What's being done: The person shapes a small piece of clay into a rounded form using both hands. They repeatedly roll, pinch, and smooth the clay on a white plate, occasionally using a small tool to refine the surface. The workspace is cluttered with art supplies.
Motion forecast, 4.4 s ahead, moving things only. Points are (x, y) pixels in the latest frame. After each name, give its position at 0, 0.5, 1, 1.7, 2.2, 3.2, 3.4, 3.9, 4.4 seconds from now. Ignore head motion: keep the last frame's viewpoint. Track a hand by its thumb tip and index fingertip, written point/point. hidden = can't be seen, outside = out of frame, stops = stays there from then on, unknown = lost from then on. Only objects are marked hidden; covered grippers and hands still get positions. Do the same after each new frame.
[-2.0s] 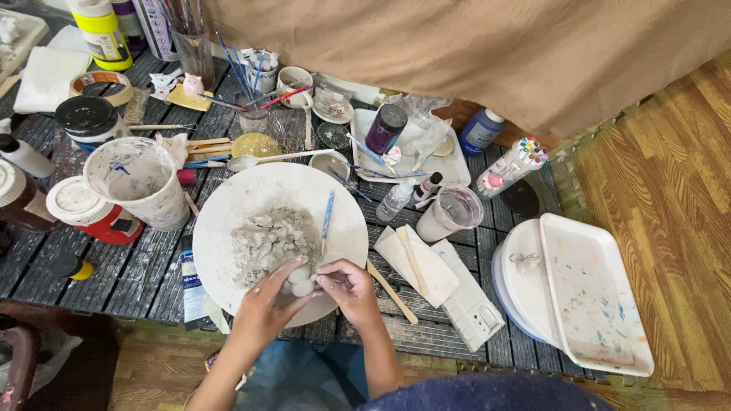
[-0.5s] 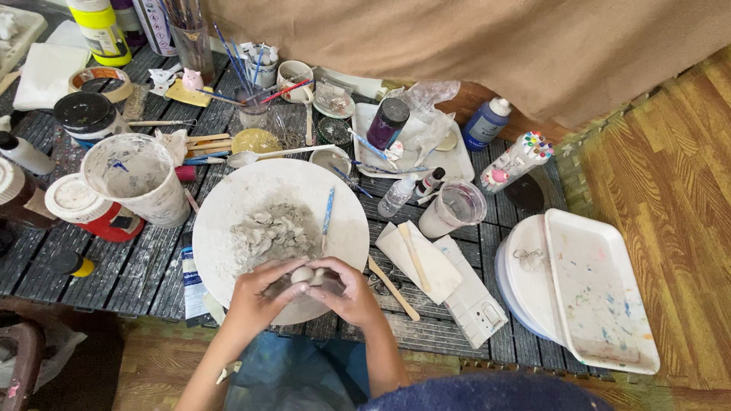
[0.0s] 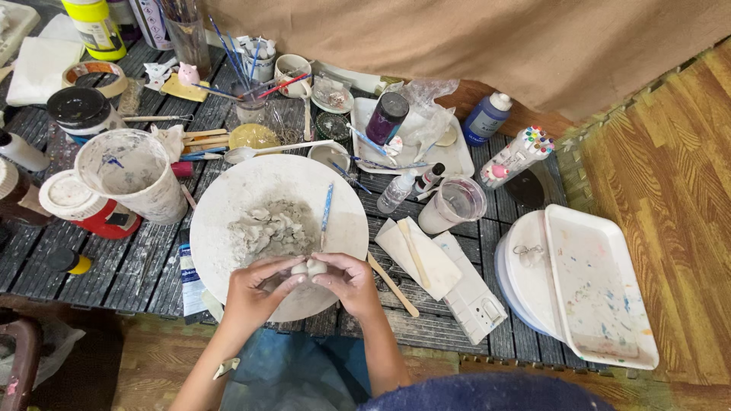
small rounded clay figure: (310, 268) (309, 270) (309, 270) (307, 267) (297, 268) (287, 265) (292, 264) (292, 269) (292, 271)
left hand: (299, 281)/(300, 257) (301, 281)/(301, 259) (309, 290)/(305, 252) (308, 293)/(292, 251) (302, 293)/(278, 236) (299, 281)/(282, 243) (298, 281)/(287, 248) stops
right hand: (316, 281)/(316, 258) (314, 282)/(314, 259) (319, 275)/(317, 255) (318, 272)/(320, 252) (322, 269)/(321, 250) (313, 240)/(310, 229) (311, 269)/(308, 263) (319, 269)/(317, 255) (315, 277)/(316, 265)

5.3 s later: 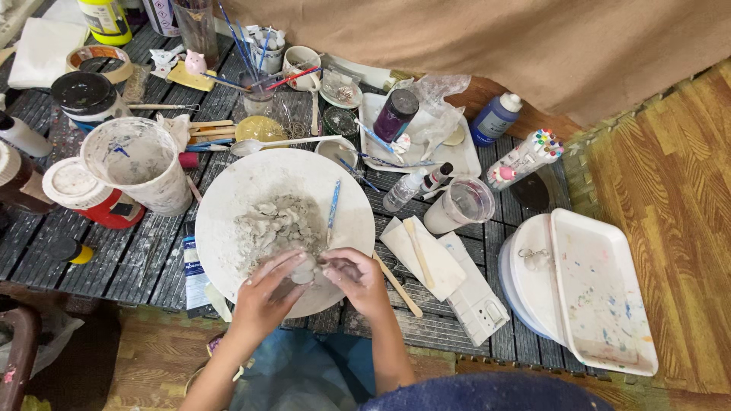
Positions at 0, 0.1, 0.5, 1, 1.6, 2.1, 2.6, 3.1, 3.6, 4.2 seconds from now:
metal scissors: hidden hidden hidden hidden hidden (365, 285) (369, 283) (427, 314) (341, 317) (324, 312)
flat wooden sculpting stick: (397, 285) (397, 285) (397, 285) (397, 285) (397, 285) (397, 285) (415, 255) (419, 280) stops
left hand: (307, 287)/(304, 255) (306, 287)/(306, 259) (307, 286)/(304, 256) (306, 288)/(302, 252) (309, 282)/(294, 247) (305, 280)/(289, 246) (308, 284)/(293, 248) (308, 281)/(290, 245) (308, 282)/(290, 246) (309, 286)/(293, 250)
right hand: (326, 273)/(325, 257) (321, 274)/(321, 265) (332, 267)/(325, 261) (329, 277)/(325, 258) (355, 244)/(355, 234) (368, 297)/(371, 285) (400, 291)/(382, 268) (429, 328)/(417, 303) (323, 337)/(324, 314) (313, 333)/(311, 318)

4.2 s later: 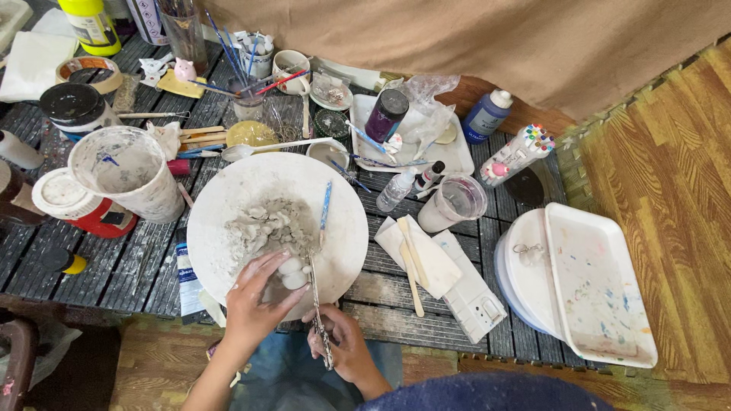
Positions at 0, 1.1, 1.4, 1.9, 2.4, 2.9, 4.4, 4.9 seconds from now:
small rounded clay figure: (292, 273) (290, 272) (291, 272) (298, 278) (301, 280) stops
metal scissors: (319, 314) (328, 310) (340, 272) (323, 247) stops
left hand: (302, 288)/(286, 253) (302, 290)/(286, 251) (302, 288)/(285, 251) (307, 295)/(294, 257) (309, 298)/(300, 259) (307, 293)/(299, 258) (309, 300)/(297, 259) (309, 302)/(303, 262)
right hand: (308, 336)/(307, 321) (315, 330)/(316, 312) (342, 298)/(352, 270) (314, 281)/(316, 267) (322, 283)/(322, 272) (324, 279)/(321, 270) (321, 283)/(322, 273) (320, 286)/(324, 277)

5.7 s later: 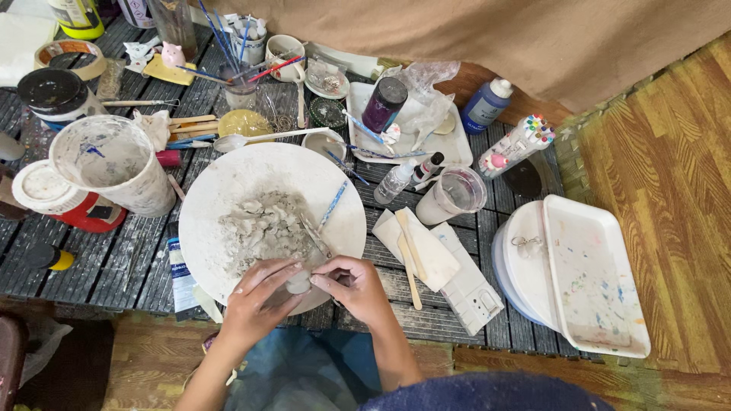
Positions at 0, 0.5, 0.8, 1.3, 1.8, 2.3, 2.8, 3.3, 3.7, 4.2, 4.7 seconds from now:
small rounded clay figure: (298, 281) (298, 280) (300, 282) (296, 281) (296, 282) (293, 278) (290, 275) (291, 276) (290, 276) (269, 267) (280, 262)
left hand: (302, 294)/(297, 264) (303, 293)/(297, 261) (303, 295)/(299, 262) (304, 298)/(294, 260) (304, 299)/(296, 259) (302, 293)/(290, 257) (299, 288)/(283, 254) (300, 291)/(288, 256) (300, 292)/(285, 255) (291, 283)/(258, 253) (287, 276)/(269, 247)
right hand: (314, 279)/(314, 273) (316, 282)/(315, 273) (320, 278)/(317, 275) (316, 285)/(317, 274) (319, 288)/(317, 275) (325, 279)/(324, 258) (313, 298)/(315, 264) (326, 283)/(329, 258) (323, 270)/(320, 257) (334, 294)/(337, 278) (304, 270)/(302, 252)

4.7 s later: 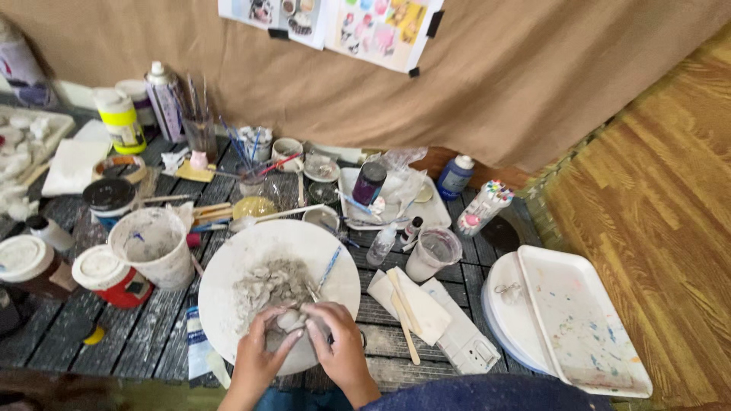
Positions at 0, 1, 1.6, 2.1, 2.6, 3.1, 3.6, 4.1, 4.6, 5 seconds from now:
small rounded clay figure: (291, 320) (289, 329) (276, 329) (270, 322) (266, 322) (228, 324) (236, 321) (266, 325) (284, 328) (281, 326)
left hand: (297, 336)/(281, 308) (291, 347)/(285, 310) (285, 343)/(277, 313) (274, 335)/(266, 307) (273, 333)/(261, 306) (234, 327)/(215, 313) (242, 325)/(225, 308) (275, 336)/(261, 309) (293, 341)/(280, 316) (289, 339)/(276, 313)
right hand: (311, 324)/(309, 307) (308, 341)/(306, 320) (322, 318)/(322, 307) (306, 331)/(307, 319) (309, 328)/(310, 321) (289, 302)/(291, 291) (270, 296)/(276, 292) (314, 317)/(311, 309) (330, 324)/(325, 316) (334, 330)/(330, 320)

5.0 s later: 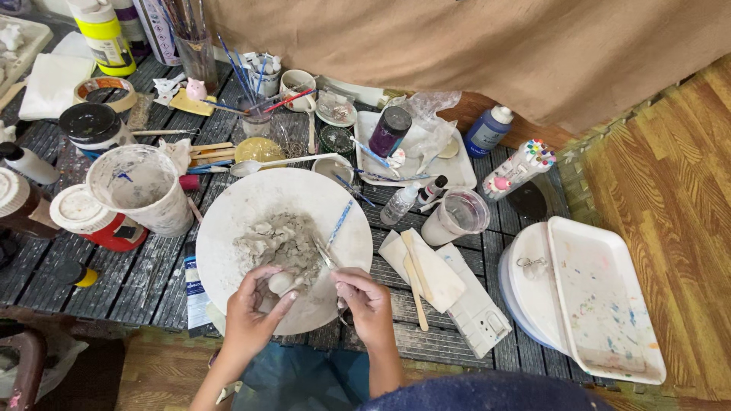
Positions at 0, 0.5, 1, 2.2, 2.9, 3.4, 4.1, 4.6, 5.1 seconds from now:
small rounded clay figure: (283, 282) (266, 282) (248, 282) (252, 281) (255, 280) (264, 280) (268, 280) (284, 285) (293, 288)
left hand: (292, 295)/(278, 269) (279, 290)/(261, 267) (258, 288)/(233, 267) (262, 286)/(242, 266) (265, 287)/(242, 265) (274, 289)/(255, 265) (279, 290)/(262, 267) (294, 298)/(281, 272) (301, 303)/(291, 275)
right hand: (340, 287)/(335, 277) (329, 275)/(329, 266) (264, 254)/(263, 241) (341, 274)/(335, 261) (346, 291)/(354, 282) (349, 288)/(349, 271) (355, 285)/(356, 275) (336, 284)/(334, 273) (321, 289)/(320, 276)

